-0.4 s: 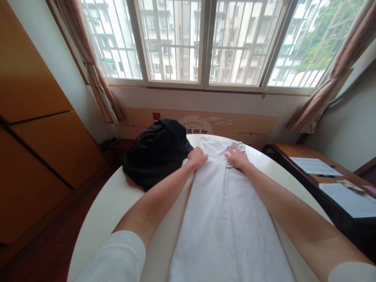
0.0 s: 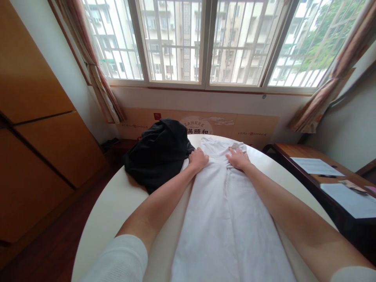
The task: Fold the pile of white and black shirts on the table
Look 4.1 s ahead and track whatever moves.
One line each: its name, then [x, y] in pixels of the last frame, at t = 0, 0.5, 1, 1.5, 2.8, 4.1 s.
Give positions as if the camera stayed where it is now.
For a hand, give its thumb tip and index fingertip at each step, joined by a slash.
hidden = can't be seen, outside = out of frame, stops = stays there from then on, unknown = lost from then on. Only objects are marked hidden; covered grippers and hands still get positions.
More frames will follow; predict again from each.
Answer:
left hand: [205, 156]/[200, 152] [205, 156]/[201, 153] [202, 160]/[197, 154] [200, 157]/[196, 155] [212, 144]/[209, 141] [242, 166]/[243, 161]

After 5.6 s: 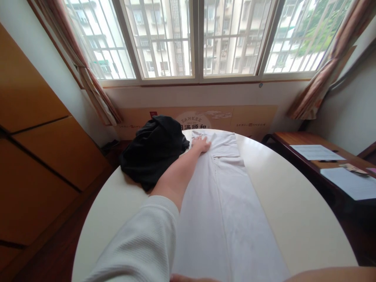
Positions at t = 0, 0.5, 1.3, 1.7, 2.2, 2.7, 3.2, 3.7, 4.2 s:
white T-shirt: [219, 200] [218, 200] [221, 195] [210, 171] [211, 171] [210, 171] [214, 190] [217, 196] [218, 198]
left hand: [210, 142]/[206, 137] [225, 144]/[220, 141] [206, 186]/[202, 184] [187, 166]/[189, 163] [184, 170]/[189, 164] [185, 173]/[189, 166] [186, 189]/[190, 178] [189, 183]/[191, 184] [189, 185]/[190, 184]

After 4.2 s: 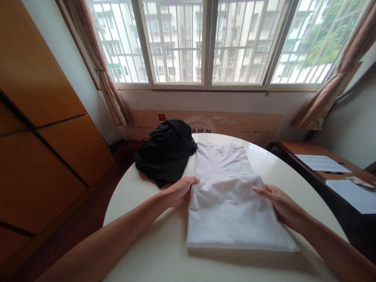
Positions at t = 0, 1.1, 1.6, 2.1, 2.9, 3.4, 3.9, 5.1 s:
white T-shirt: [228, 196] [226, 190] [224, 187] [223, 188] [229, 190] [227, 174] [225, 168] [239, 173]
left hand: [201, 182]/[202, 181] [206, 172]/[204, 174] [206, 167]/[203, 165] [214, 171]/[206, 168] [225, 176]/[232, 160] [220, 152]/[220, 150] [209, 150]/[208, 146] [223, 191]/[225, 182]
right hand: [251, 188]/[243, 185] [251, 177]/[242, 174] [246, 167]/[241, 160] [242, 173]/[241, 171] [246, 174]/[246, 169] [241, 152]/[240, 149] [234, 147]/[236, 147] [230, 158]/[234, 151]

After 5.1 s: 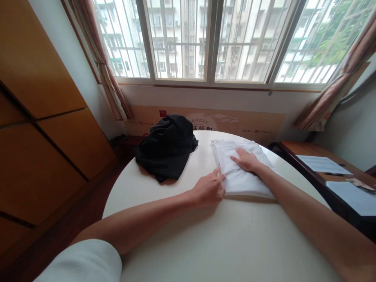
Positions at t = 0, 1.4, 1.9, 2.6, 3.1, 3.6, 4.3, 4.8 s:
white T-shirt: [242, 169] [250, 169] [257, 168] [289, 171] stops
black T-shirt with pink lettering: [166, 147] [166, 147] [166, 147] [170, 151] [179, 150] [198, 173] [216, 177] [219, 175]
right hand: [231, 156]/[235, 149] [260, 154]/[263, 152] [237, 159]/[239, 154] [240, 159]/[243, 154] [241, 146]/[236, 145] [227, 159]/[225, 159] [244, 149]/[244, 145] [243, 148]/[242, 150]

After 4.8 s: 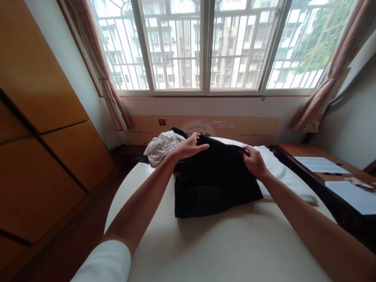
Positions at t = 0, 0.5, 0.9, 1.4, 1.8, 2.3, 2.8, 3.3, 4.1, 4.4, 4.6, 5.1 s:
black T-shirt with pink lettering: [216, 179] [224, 176] [224, 178] [217, 176] [220, 177] [219, 176] [231, 187] [228, 181] [225, 185] [228, 177] [214, 181] [204, 190]
left hand: [206, 148]/[203, 140] [192, 140]/[190, 142] [197, 177]/[192, 174] [200, 150]/[189, 155] [193, 170]/[192, 166] [208, 151]/[204, 150] [213, 176]/[214, 169] [187, 141]/[186, 148] [190, 171]/[191, 159] [188, 147]/[194, 144] [196, 131]/[200, 130] [209, 158]/[204, 155]
right hand: [239, 152]/[238, 154] [255, 150]/[255, 153] unknown

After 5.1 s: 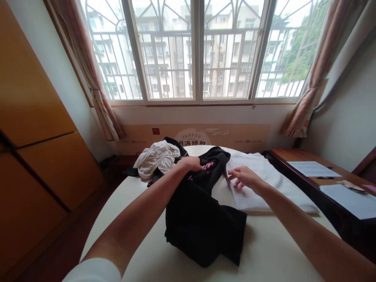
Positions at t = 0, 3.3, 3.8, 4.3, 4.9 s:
black T-shirt with pink lettering: [200, 205] [205, 220] [205, 222] [204, 217] [204, 213]
left hand: [204, 169]/[199, 166] [163, 168]/[157, 168] [160, 156]/[160, 154] unknown
right hand: [223, 169]/[227, 175] [261, 184]/[269, 186] [247, 170]/[246, 172] unknown

